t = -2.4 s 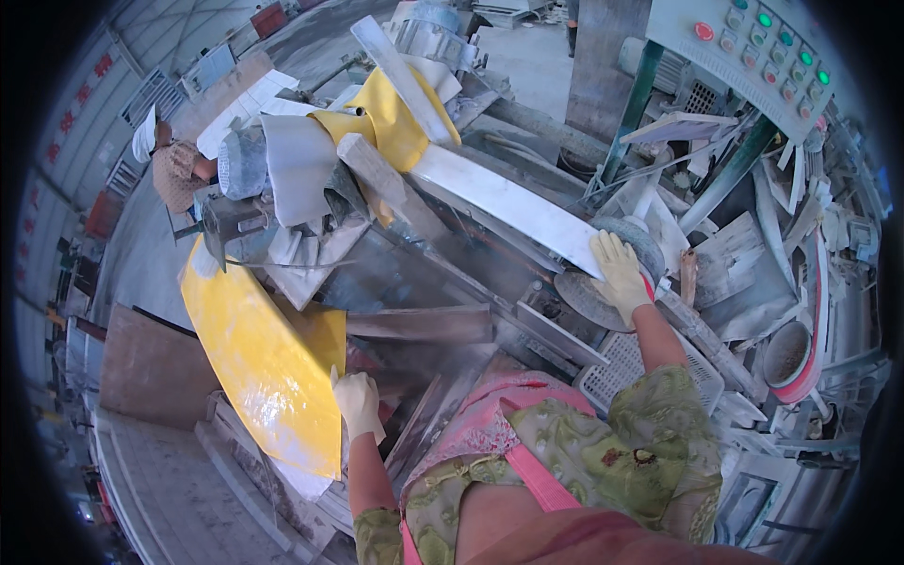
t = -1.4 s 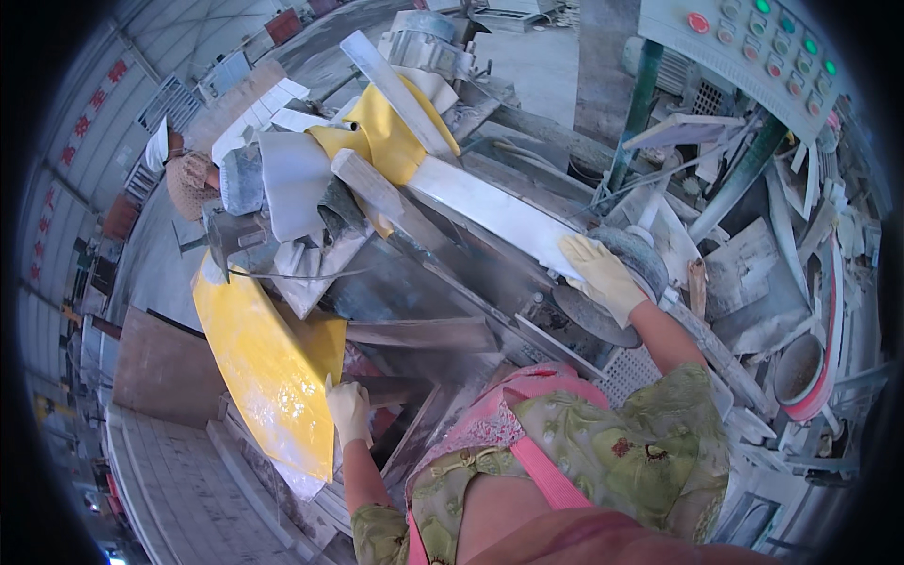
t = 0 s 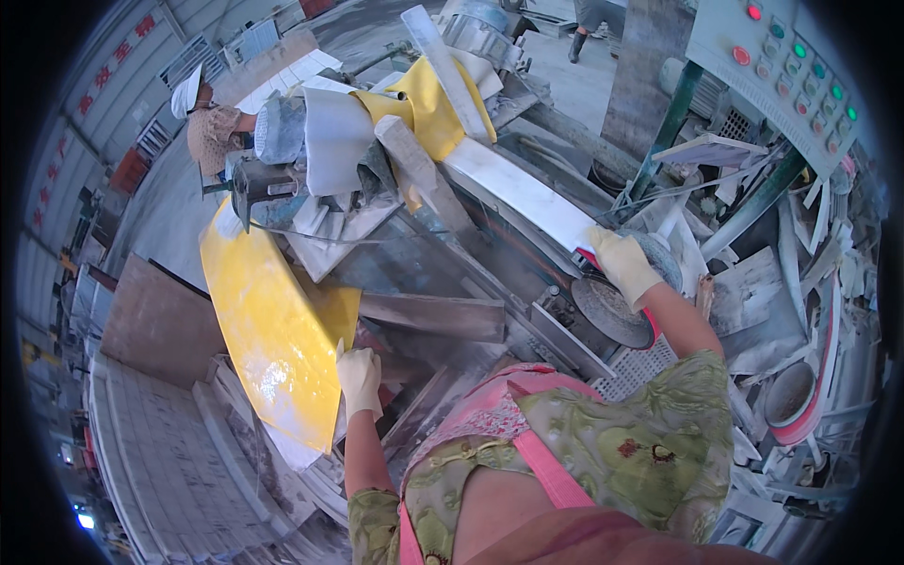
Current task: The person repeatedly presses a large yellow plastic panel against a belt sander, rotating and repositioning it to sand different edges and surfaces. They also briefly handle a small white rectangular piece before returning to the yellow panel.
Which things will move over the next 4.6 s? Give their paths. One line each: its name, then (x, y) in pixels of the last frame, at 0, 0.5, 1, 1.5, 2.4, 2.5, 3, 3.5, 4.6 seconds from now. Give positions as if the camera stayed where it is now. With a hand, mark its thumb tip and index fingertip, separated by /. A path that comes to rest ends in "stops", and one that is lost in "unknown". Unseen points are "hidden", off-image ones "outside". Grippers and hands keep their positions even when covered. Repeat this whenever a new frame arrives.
stack of small white stone tiles: (600, 243) (371, 318) (303, 405) (310, 410) (307, 412) (309, 412) (313, 407) (307, 384) (300, 384)
small white stone tile: hidden hidden hidden (580, 238) (557, 223) (559, 224) (552, 208) (309, 336) hidden
small white stone tile: hidden hidden hidden hidden hidden hidden hidden (504, 200) (530, 189)
left hand: (374, 354)/(371, 361) (338, 356)/(333, 349) (308, 390)/(305, 391) (302, 402)/(294, 399) (301, 404)/(293, 401) (301, 402)/(293, 401) (312, 400)/(310, 413) (299, 376)/(297, 383) (298, 372)/(290, 381)
right hand: (600, 249)/(596, 236) (368, 319)/(374, 305) (324, 435)/(310, 410) (587, 247)/(582, 222) (561, 241)/(545, 212) (559, 242)/(541, 209) (550, 216)/(548, 201) (302, 341)/(307, 336) (547, 224)/(534, 199)

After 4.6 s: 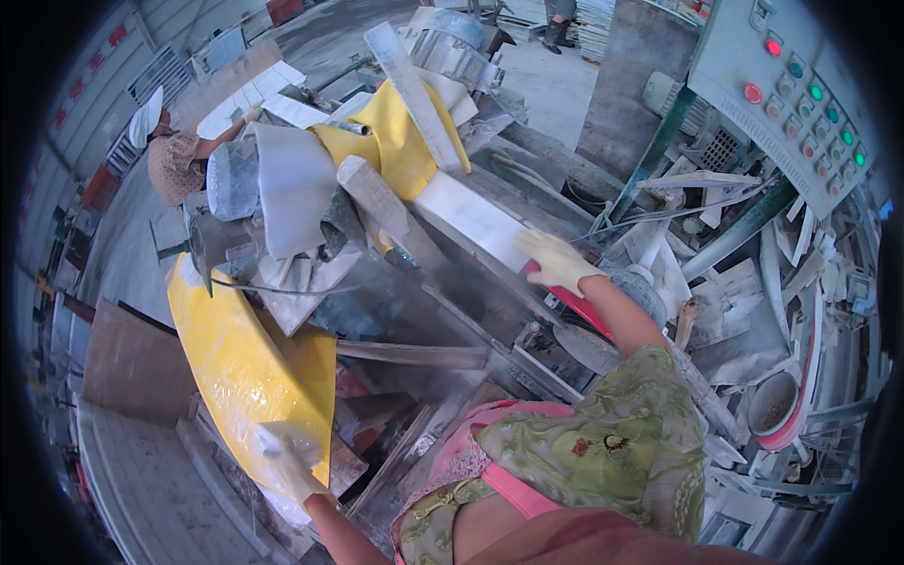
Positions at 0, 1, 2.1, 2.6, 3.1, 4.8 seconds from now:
small white stone tile: (514, 246) (468, 219) (276, 429) hidden hidden hidden
small white stone tile: hidden hidden (456, 211) (442, 198) (441, 194) (490, 232)
right hand: (529, 269)/(515, 241) (489, 236)/(459, 211) (299, 459)/(285, 431) (428, 201)/(444, 189) (428, 207)/(447, 186) (509, 252)/(486, 221)

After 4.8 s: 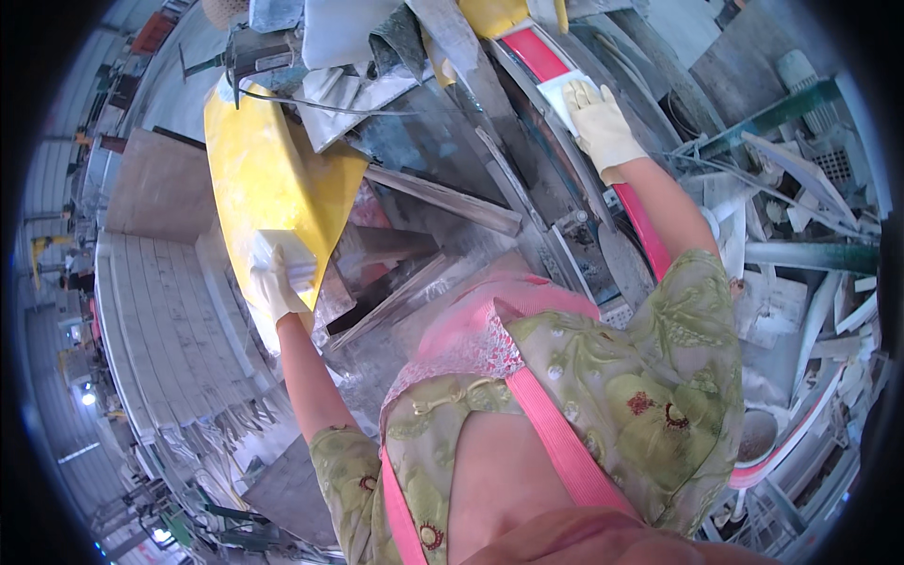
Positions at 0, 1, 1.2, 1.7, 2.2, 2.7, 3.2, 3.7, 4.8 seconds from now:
small white stone tile: (569, 97) (272, 231) (275, 243) hidden hidden hidden hidden hidden hidden
left hand: (276, 246)/(270, 259) (285, 236)/(277, 249) (281, 241)/(280, 251) (287, 233)/(272, 255) (284, 236)/(270, 258) (287, 235)/(271, 260) (299, 247)/(275, 258) (310, 283)/(265, 303) (313, 253)/(298, 246)
right hand: (583, 129)/(568, 86) (276, 227)/(278, 215) (282, 251)/(283, 228) (332, 256)/(315, 218) (313, 299)/(310, 249) (323, 295)/(305, 246) (333, 304)/(314, 260) (266, 203)/(266, 228) (340, 185)/(327, 184)

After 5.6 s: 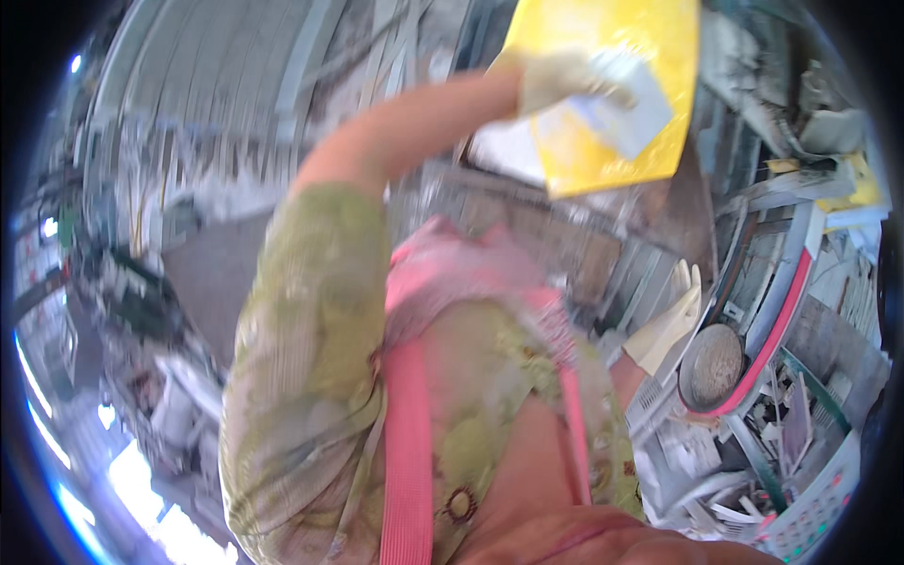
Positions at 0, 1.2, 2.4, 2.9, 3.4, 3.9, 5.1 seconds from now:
right hand: (699, 284)/(693, 264) (592, 15)/(616, 5) (593, 6)/outside (597, 1)/outside (735, 195)/(753, 186) (614, 404)/(615, 403) (761, 329)/(764, 319)

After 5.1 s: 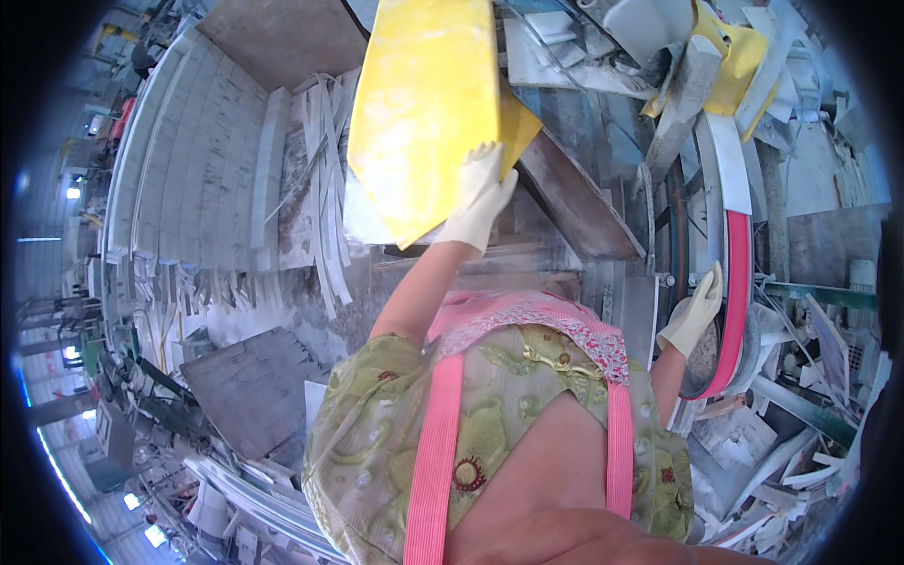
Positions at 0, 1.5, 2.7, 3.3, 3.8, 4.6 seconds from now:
left hand: (512, 171)/(499, 145) (475, 148)/(463, 135) stops
right hand: (711, 274)/(715, 264) (718, 256)/(742, 252) (710, 261)/(722, 254) (716, 262)/(719, 261) (722, 267)/(724, 264) (723, 271)/(723, 273)

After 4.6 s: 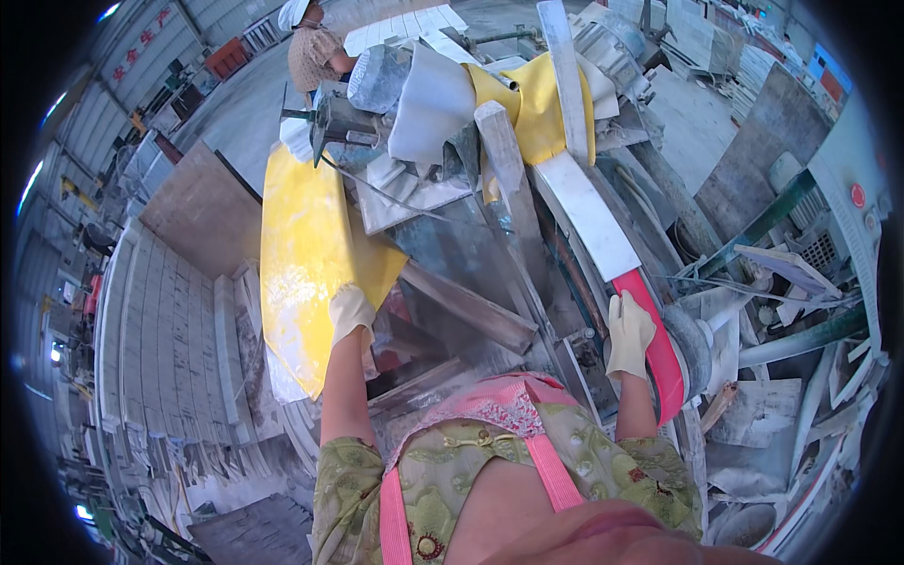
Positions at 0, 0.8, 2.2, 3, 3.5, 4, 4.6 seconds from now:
right hand: (618, 296)/(624, 297) (593, 285)/(612, 267) (603, 291)/(613, 283) (605, 296)/(617, 289) (612, 301)/(623, 292) (615, 303)/(625, 299) (619, 306)/(626, 308)

